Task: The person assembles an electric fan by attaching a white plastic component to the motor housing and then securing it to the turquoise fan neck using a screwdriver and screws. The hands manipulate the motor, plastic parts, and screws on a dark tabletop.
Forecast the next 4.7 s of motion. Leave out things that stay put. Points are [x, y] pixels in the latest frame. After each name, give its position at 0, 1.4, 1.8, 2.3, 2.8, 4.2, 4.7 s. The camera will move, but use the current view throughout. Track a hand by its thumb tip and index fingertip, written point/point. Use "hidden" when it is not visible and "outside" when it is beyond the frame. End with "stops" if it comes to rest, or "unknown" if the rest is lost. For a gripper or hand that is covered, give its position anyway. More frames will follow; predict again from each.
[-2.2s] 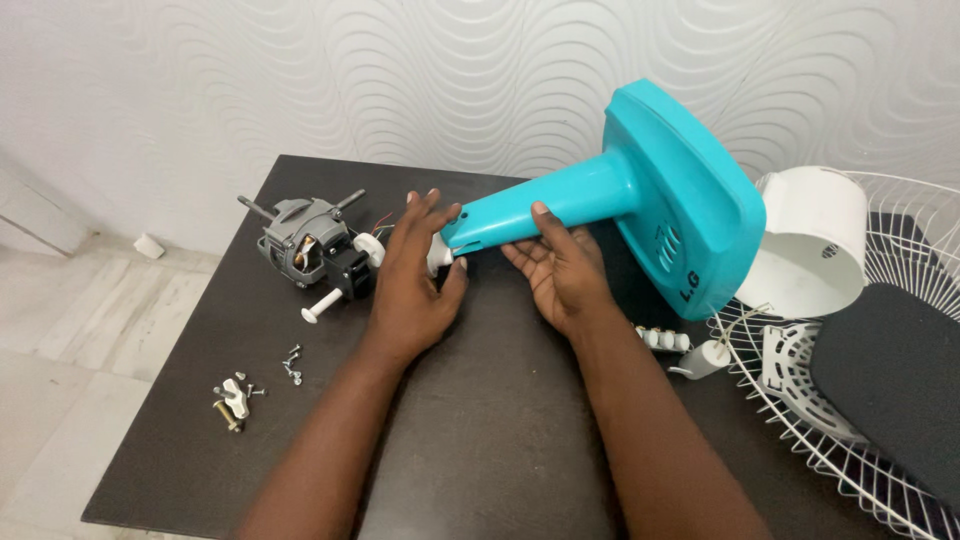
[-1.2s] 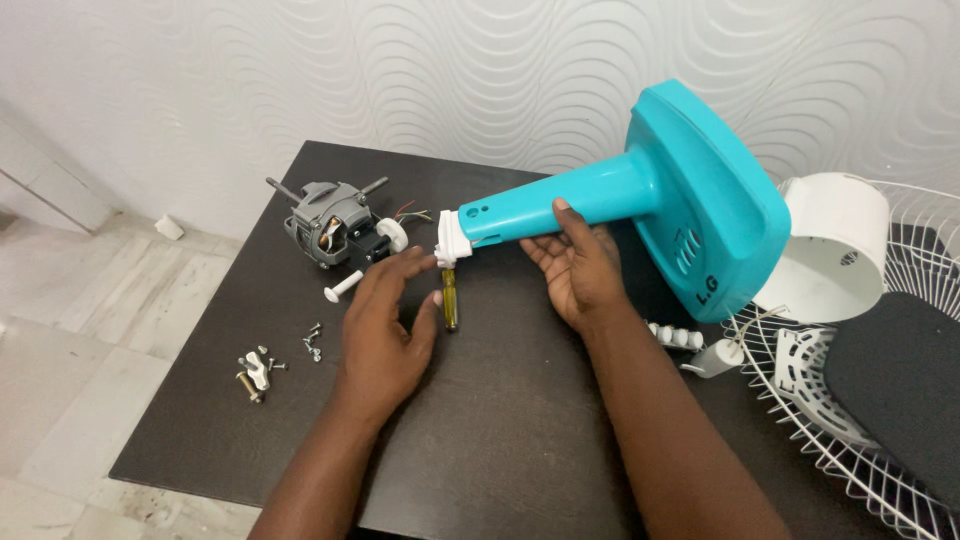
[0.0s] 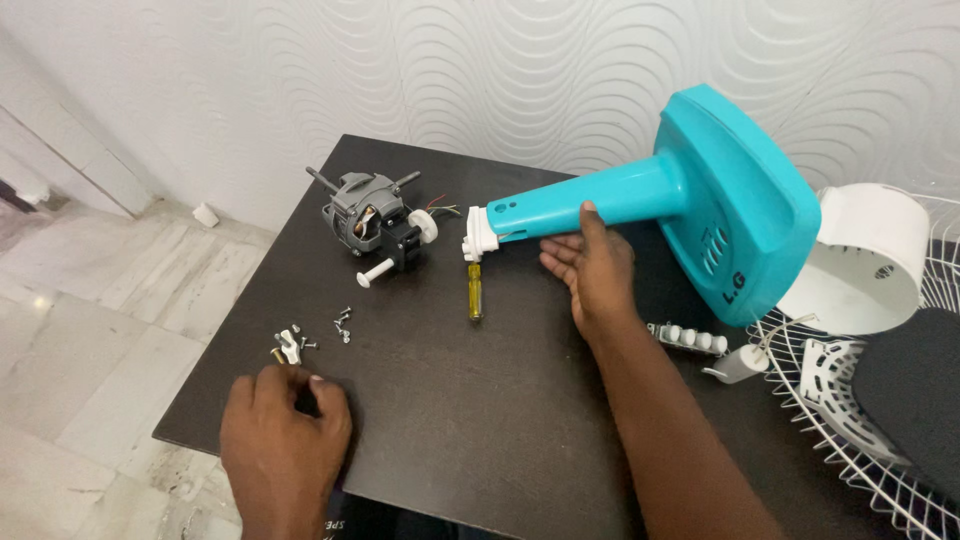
long brass bolt: [279, 357] [378, 405] [445, 324] [499, 265] [537, 242] [519, 232] [518, 231]
left hand: [318, 385]/[301, 393] [389, 401]/[364, 413] [452, 336]/[425, 337] [499, 272]/[482, 261] [531, 259]/[519, 240] [515, 238]/[503, 234] [507, 238]/[502, 229]
right hand: [590, 205]/[572, 221] [433, 312]/[453, 325] [444, 297]/[458, 306] [507, 240]/[508, 249] [551, 218]/[545, 221] [525, 232]/[522, 225] [537, 233]/[539, 209]

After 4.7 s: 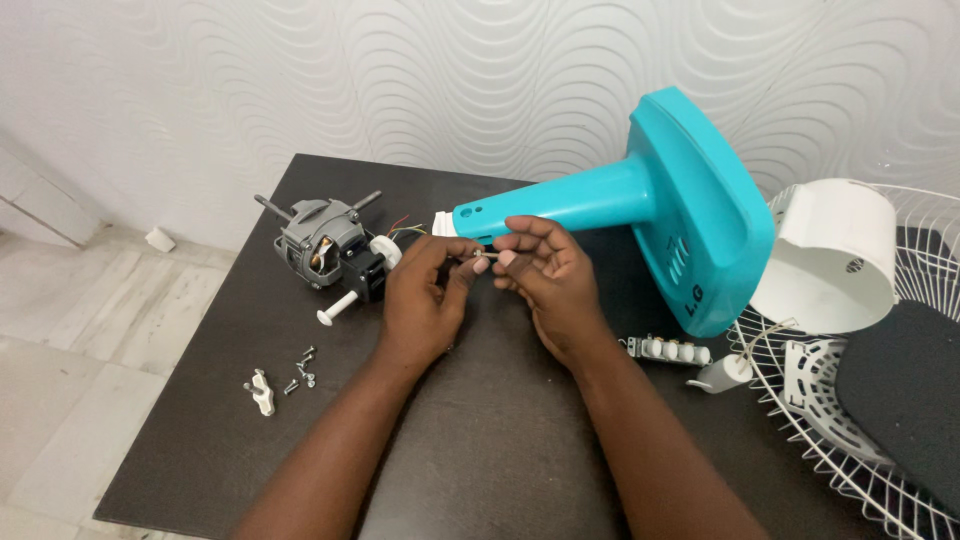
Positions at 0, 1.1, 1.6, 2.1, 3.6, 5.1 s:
left hand: [479, 261]/[473, 252] [480, 262]/[476, 252] [492, 267]/[484, 248] [488, 266]/[476, 252] [491, 273]/[478, 273] [483, 270]/[486, 240]
right hand: [510, 253]/[510, 227] [501, 253]/[496, 247] [513, 245]/[515, 233] [507, 251]/[505, 240] [545, 222]/[551, 239] [544, 228]/[546, 231]

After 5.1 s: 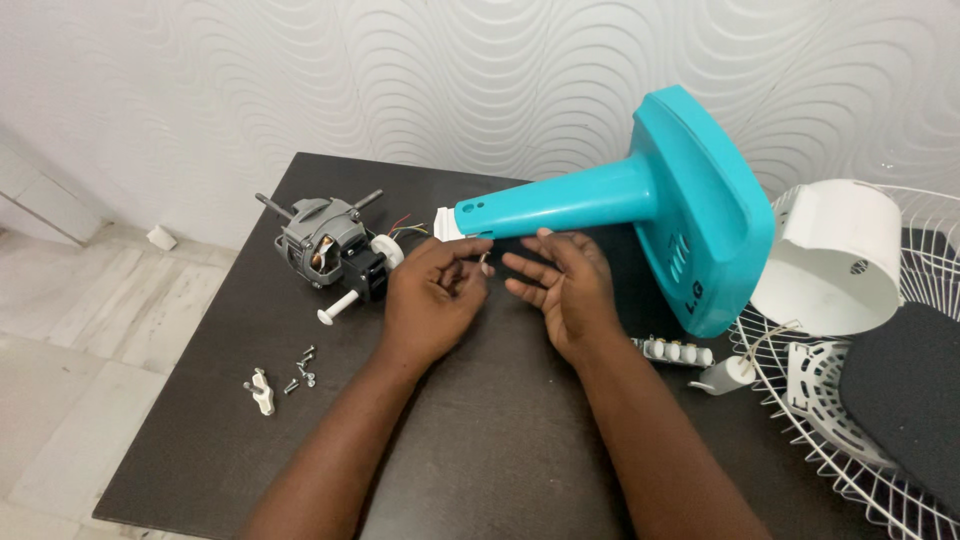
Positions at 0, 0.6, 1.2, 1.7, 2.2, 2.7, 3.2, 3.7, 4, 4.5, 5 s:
white plastic neck joint: [446, 225] [446, 225] [446, 225] [442, 230] [447, 265] [452, 274] [437, 250] [447, 259] [447, 260] [439, 231] [436, 253]
long brass bolt: [483, 258] [473, 241] [468, 253] [463, 230] stops
left hand: [485, 270]/[489, 240] [459, 245]/[464, 230] [453, 236]/[459, 241] [461, 246]/[457, 228] [458, 245]/[450, 234] [463, 249]/[460, 230] [474, 259]/[468, 229] [490, 281]/[459, 230] [475, 272]/[454, 229] [453, 277]/[488, 236] [490, 311]/[527, 275]
right hand: [547, 228]/[548, 231] [557, 227]/[545, 224] [557, 225]/[549, 218] [565, 215]/[565, 206] [570, 219]/[565, 213] [568, 220]/[558, 210] [575, 216]/[565, 208] [572, 212]/[562, 203] [569, 213]/[562, 208] [562, 215]/[563, 211] [561, 217]/[562, 216]

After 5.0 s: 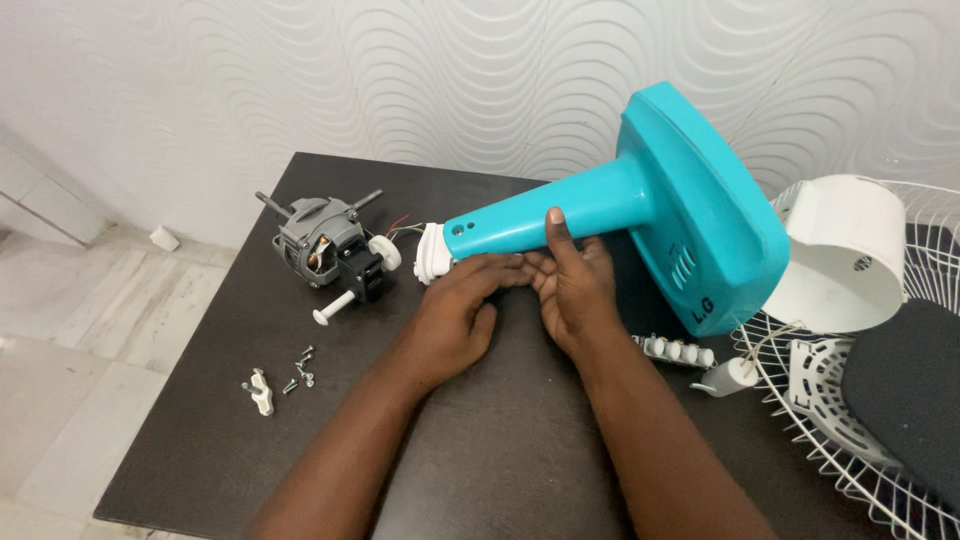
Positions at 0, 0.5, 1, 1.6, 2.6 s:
turquoise fan base with neck: [654, 199] [661, 199] [666, 188] [672, 176] [668, 172]
left hand: [486, 310]/[523, 274] [490, 299]/[524, 266] [494, 304]/[521, 256] [503, 313]/[523, 279] [469, 278]/[474, 261]
right hand: [557, 216]/[559, 214] [565, 214]/[574, 202] [570, 211]/[581, 197] [577, 214]/[576, 189] [590, 211]/[573, 182]

